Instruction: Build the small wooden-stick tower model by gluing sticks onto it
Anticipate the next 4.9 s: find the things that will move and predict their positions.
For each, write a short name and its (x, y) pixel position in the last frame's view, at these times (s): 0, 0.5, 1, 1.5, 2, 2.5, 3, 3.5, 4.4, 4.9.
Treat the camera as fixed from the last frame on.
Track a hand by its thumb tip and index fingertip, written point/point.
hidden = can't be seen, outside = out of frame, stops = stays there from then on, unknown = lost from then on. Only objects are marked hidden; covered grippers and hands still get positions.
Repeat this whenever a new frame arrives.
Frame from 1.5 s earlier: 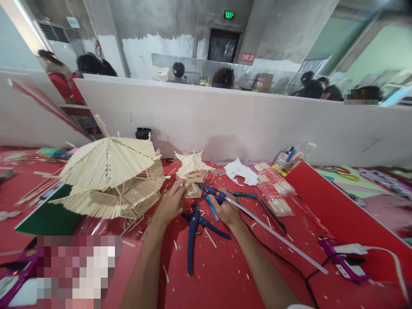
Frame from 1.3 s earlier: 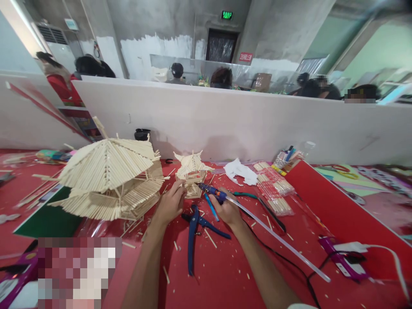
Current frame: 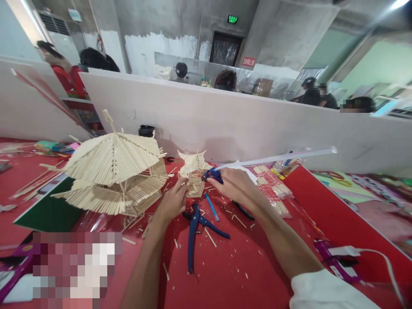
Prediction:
blue hot glue gun: (214, 174) (211, 172) (222, 172) (230, 183) (226, 182) (223, 181) hidden hidden hidden (230, 183)
short wooden stick: hidden hidden hidden hidden (194, 181) (195, 180) (197, 176) (184, 183) (193, 186) (196, 183)
left hand: (185, 193)/(189, 192) (184, 194)/(190, 191) (184, 194)/(190, 191) (185, 192)/(190, 191) (190, 188)/(192, 188) (193, 186)/(195, 184) (198, 184)/(200, 182) (187, 186)/(186, 186) (201, 185)/(199, 191) (201, 185)/(201, 193)
right hand: (209, 178)/(219, 182) (206, 178)/(219, 180) (217, 177)/(224, 182) (229, 196)/(232, 193) unknown

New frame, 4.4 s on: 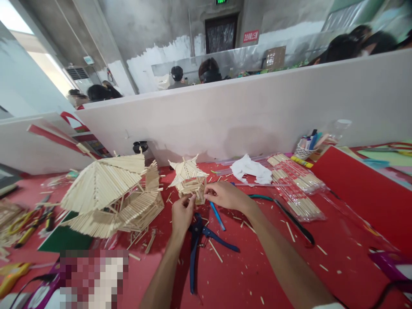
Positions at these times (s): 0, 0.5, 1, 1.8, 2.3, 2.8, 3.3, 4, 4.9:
short wooden stick: (188, 197) (190, 194) (192, 193) (191, 189) (194, 188) (196, 188) (196, 186) (196, 185) hidden
left hand: (195, 195)/(197, 200) (195, 195)/(198, 204) (193, 196)/(197, 193) (186, 202)/(188, 192) (187, 205)/(193, 191) (188, 205)/(194, 191) (193, 194)/(195, 187) (193, 192)/(198, 188) (175, 195)/(175, 192)
right hand: (206, 196)/(207, 199) (198, 194)/(195, 189) (196, 192)/(195, 193) (196, 192)/(192, 193) (202, 190)/(198, 190) (199, 191)/(198, 186) (200, 190)/(198, 186) (200, 190)/(199, 188) (196, 189)/(200, 187)

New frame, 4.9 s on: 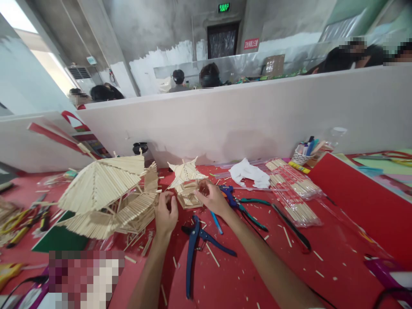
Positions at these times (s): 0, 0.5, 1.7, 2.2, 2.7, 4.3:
left hand: (174, 197)/(174, 194) (179, 198)/(181, 196) (175, 199)/(178, 197) (173, 203)/(173, 190) (179, 202)/(180, 198) (168, 213)/(175, 209)
right hand: (195, 191)/(199, 190) (193, 190)/(199, 188) (202, 187)/(201, 186) (199, 194)/(202, 194) (196, 195)/(201, 191) (198, 191)/(203, 189)

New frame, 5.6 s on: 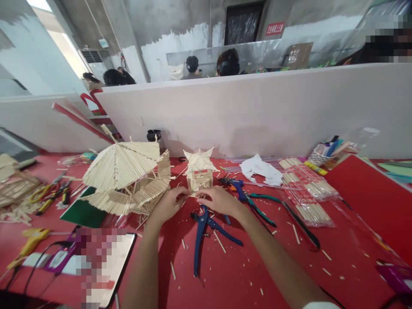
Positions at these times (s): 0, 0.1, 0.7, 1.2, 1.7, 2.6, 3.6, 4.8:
short wooden stick: (192, 197) (191, 199) (191, 193) (190, 187) (200, 181) (201, 180) (199, 181) hidden
left hand: (185, 198)/(190, 198) (184, 201)/(190, 201) (182, 203)/(182, 204) (188, 189)/(189, 190) (193, 185)/(196, 185) (194, 185)/(196, 185) (193, 185)/(196, 184) (187, 201)/(193, 201)
right hand: (198, 200)/(194, 198) (197, 202)/(194, 202) (201, 200)/(200, 203) (208, 188)/(204, 188) (207, 184)/(203, 181) (209, 184)/(204, 183) (217, 179)/(215, 182) (214, 193)/(209, 195)

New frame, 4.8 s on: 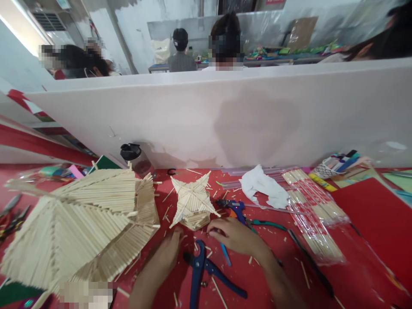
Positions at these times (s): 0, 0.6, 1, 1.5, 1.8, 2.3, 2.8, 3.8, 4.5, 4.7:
short wooden stick: hidden (192, 240) (193, 237) (189, 239) (188, 239) (191, 234) (190, 236) (192, 225) (194, 221) (194, 221)
left hand: (179, 242)/(186, 240) (186, 243)/(188, 242) (183, 241)/(186, 239) (179, 239)/(185, 234) (177, 237)/(183, 232) (180, 236)/(181, 231) (182, 238)/(187, 235) (182, 231)/(184, 227) (185, 227)/(185, 227) (186, 227)/(184, 227)
right hand: (211, 233)/(206, 235) (193, 241)/(191, 243) (199, 238)/(199, 238) (195, 244)/(195, 240) (194, 244)/(194, 241) (199, 238)/(198, 236) (196, 240)/(196, 240) (201, 227)/(195, 229) (203, 224)/(201, 222) (202, 224)/(200, 222)

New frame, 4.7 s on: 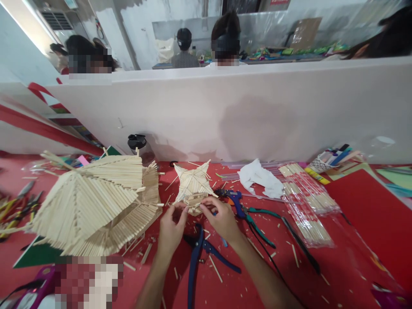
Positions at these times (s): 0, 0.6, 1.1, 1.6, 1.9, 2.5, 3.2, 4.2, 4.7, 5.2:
blue pen: (224, 242) (224, 242) (224, 242) (224, 242) (224, 242) (219, 228) (209, 219) (217, 209) (212, 210) (211, 211)
left hand: (186, 208)/(185, 209) (186, 208)/(186, 209) (186, 208)/(187, 208) (188, 206)/(186, 217) stops
right hand: (201, 206)/(200, 205) (201, 204)/(200, 205) (200, 205)/(200, 207) (202, 205)/(201, 208) (215, 199)/(216, 200) (216, 225)/(220, 222) (212, 224)/(205, 224) (206, 212)/(205, 212) (203, 211)/(198, 207) (202, 213)/(197, 208)

